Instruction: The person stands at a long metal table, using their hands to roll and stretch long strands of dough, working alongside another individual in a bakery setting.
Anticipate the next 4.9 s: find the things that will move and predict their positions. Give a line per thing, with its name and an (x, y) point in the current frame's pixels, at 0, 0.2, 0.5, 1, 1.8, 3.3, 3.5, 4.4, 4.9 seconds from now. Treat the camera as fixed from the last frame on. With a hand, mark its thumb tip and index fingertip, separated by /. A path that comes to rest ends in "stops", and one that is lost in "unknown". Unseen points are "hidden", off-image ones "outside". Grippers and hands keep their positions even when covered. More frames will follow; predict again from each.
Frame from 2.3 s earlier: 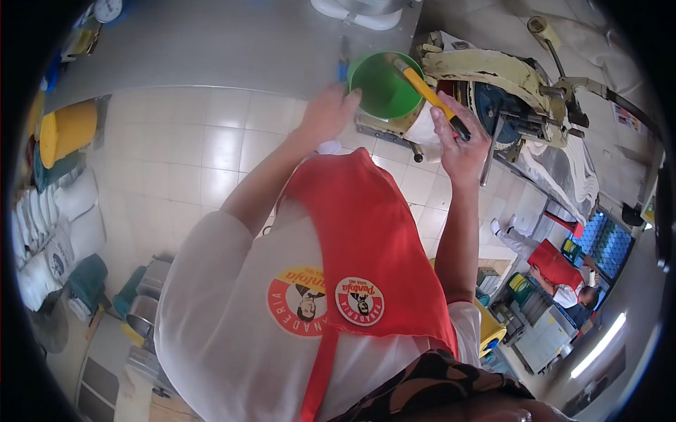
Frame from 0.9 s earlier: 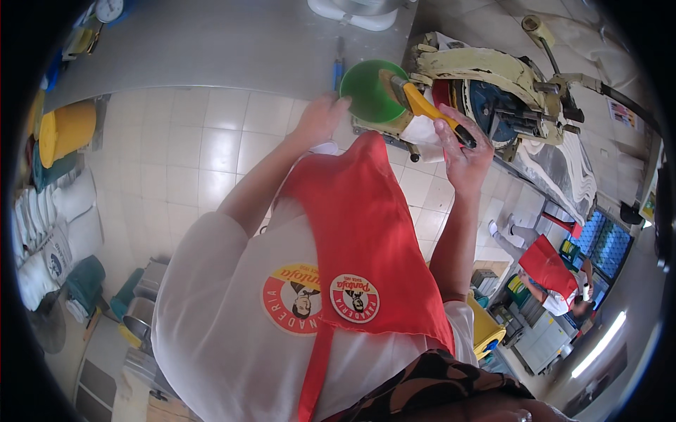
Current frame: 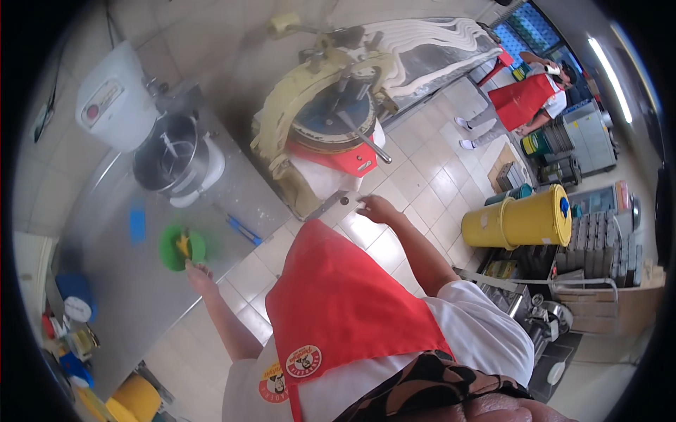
left hand: (184, 259)/(196, 262) (180, 270)/(188, 264) (217, 245)/(217, 246) (323, 171)/(321, 170) (387, 227)/(383, 225) (476, 243)/(468, 242) (480, 251)/(473, 249) (482, 251)/(474, 250) (479, 248)/(470, 245)
right hand: (357, 212)/(358, 201) (416, 258)/(417, 264) (423, 301)/(423, 301) (411, 334)/(416, 339) (444, 329)/(438, 330) (546, 377)/(544, 380) (548, 379)/(545, 383) (545, 379)/(542, 384) (542, 378)/(541, 383)

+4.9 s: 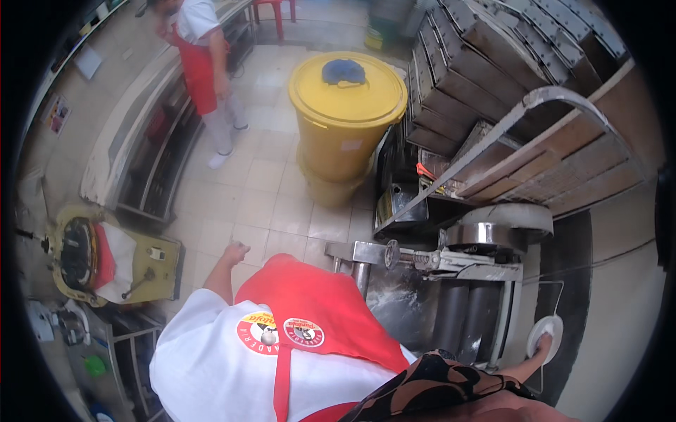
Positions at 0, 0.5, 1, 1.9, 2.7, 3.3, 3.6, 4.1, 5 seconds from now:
long dough strand: hidden hidden hidden hidden (151, 77) (190, 80) (202, 92) (186, 91) (189, 98)
white lump of shortening: hidden hidden hidden (412, 122) (323, 38) (248, 21) (210, 38) (189, 52) (230, 23)
left hand: (249, 247)/(244, 249) (247, 259)/(245, 260) (247, 243)/(242, 245) (190, 149)/(192, 152) (173, 114)/(175, 117) (183, 68)/(185, 69) (182, 78)/(185, 79) (167, 67)/(165, 70) (173, 73)/(173, 80)
right hand: (545, 331)/(550, 335) (570, 334)/(569, 339) (524, 297)/(520, 293) (426, 113)/(424, 119) (325, 34)/(323, 34) (246, 21)/(245, 23) (207, 38)/(206, 38) (189, 50)/(187, 52) (231, 20)/(231, 21)

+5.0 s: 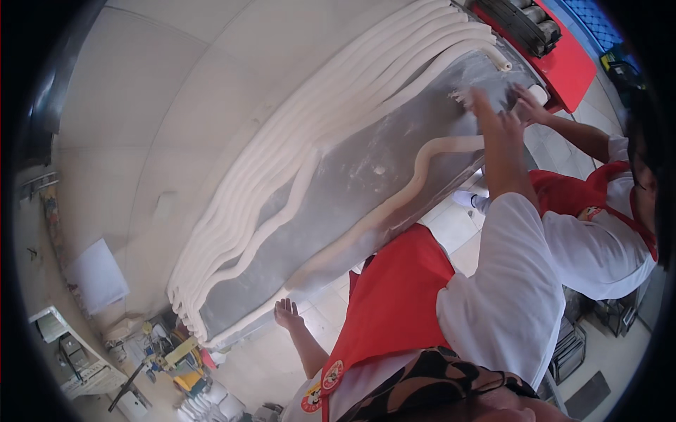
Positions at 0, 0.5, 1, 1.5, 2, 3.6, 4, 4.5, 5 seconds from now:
white lump of shortening: (463, 98) (420, 113) (319, 187) (250, 247) (209, 286) hidden hidden hidden hidden
left hand: (276, 303)/(276, 301) (317, 326)/(319, 326) (359, 354)/(363, 354) (350, 368)/(353, 362) (333, 377)/(339, 375) (270, 360)/(271, 357) (259, 362)/(261, 360) (263, 364)/(266, 362) (282, 378)/(287, 377)
right hand: (470, 88)/(468, 91) (419, 101)/(418, 103) (318, 183)/(317, 176) (257, 234)/(256, 224) (213, 292)/(214, 286) (293, 228)/(298, 223) (278, 244)/(288, 233) (241, 309)/(232, 301) (252, 253)/(253, 247)

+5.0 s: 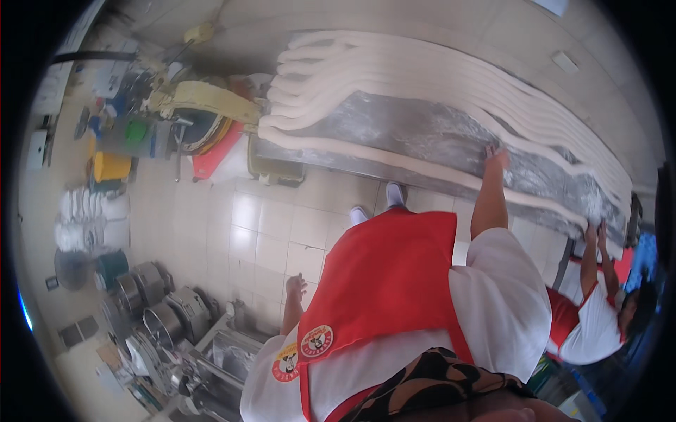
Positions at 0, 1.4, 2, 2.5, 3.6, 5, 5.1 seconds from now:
long dough strand: (428, 46) (379, 45) (366, 38) (365, 39) (363, 36) (355, 37) (349, 37)
left hand: (300, 272)/(301, 274) (303, 63)/(297, 55) (307, 56)/(301, 61) (317, 71)/(316, 79) (336, 58)/(329, 54) (297, 51)/(292, 45) (299, 57)/(294, 50)
right hand: (503, 143)/(499, 139) (411, 131)/(420, 129) (383, 118)/(390, 117) (313, 85)/(322, 81) (322, 90)/(322, 94) (326, 65)/(331, 62) (337, 59)/(350, 55)

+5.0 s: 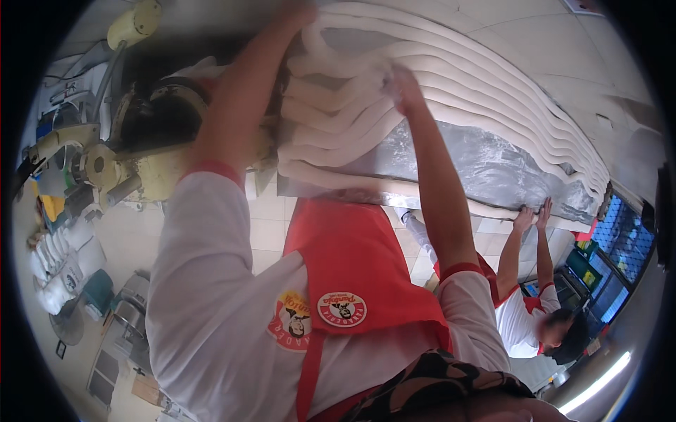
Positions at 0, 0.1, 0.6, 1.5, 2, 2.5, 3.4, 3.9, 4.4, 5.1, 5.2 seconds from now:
long dough strand: (401, 188) (401, 188) (401, 188) (401, 188) (401, 188) (401, 188) (401, 188) (401, 188) (401, 188) (567, 235) (567, 236)
long dough strand: (401, 18) (395, 17) (422, 32) hidden hidden hidden hidden hidden hidden hidden hidden
left hand: (307, 20)/(297, 9) (311, 31)/(301, 17) (308, 51)/(306, 35) (374, 176)/(375, 159) (392, 333)/(398, 329) (444, 294)/(442, 291) (480, 256)/(477, 251) (491, 250)/(488, 248) (568, 233)/(566, 229) (571, 236)/(570, 227) (573, 238)/(572, 230)
right hand: (381, 72)/(379, 61) (396, 65)/(406, 55) (439, 168)/(440, 164) (357, 295)/(358, 295) (327, 325)/(327, 326) (329, 341)/(326, 339) (430, 329)/(428, 328) (510, 314)/(510, 313) (520, 304)/(518, 304) (581, 235)/(583, 235) (582, 234)/(582, 234)

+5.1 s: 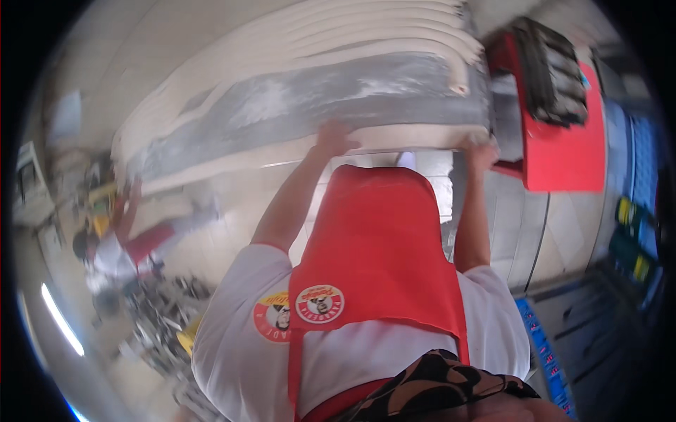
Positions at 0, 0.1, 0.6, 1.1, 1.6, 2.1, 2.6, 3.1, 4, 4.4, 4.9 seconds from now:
long dough strand: (290, 151) (286, 153) (179, 122) (215, 144) (233, 124) (253, 129) (314, 117) (316, 120) (331, 120) stops
left hand: (359, 147)/(350, 132) (358, 147)/(351, 134) (154, 142)/(154, 138) (238, 130)/(229, 116) (367, 105)/(365, 87) (301, 118)/(290, 106) (371, 117)/(363, 95) (406, 121)/(392, 103) (420, 136)/(417, 110) (442, 147)/(441, 120) (472, 146)/(472, 123)
right hand: (473, 137)/(490, 137) (472, 133)/(483, 136) (277, 95)/(280, 78) (269, 115)/(261, 105) (425, 103)/(421, 87) (443, 127)/(440, 100) (485, 125)/(480, 100) (472, 127)/(470, 107) (486, 135)/(481, 108) (483, 147)/(480, 123) (485, 147)/(489, 121)

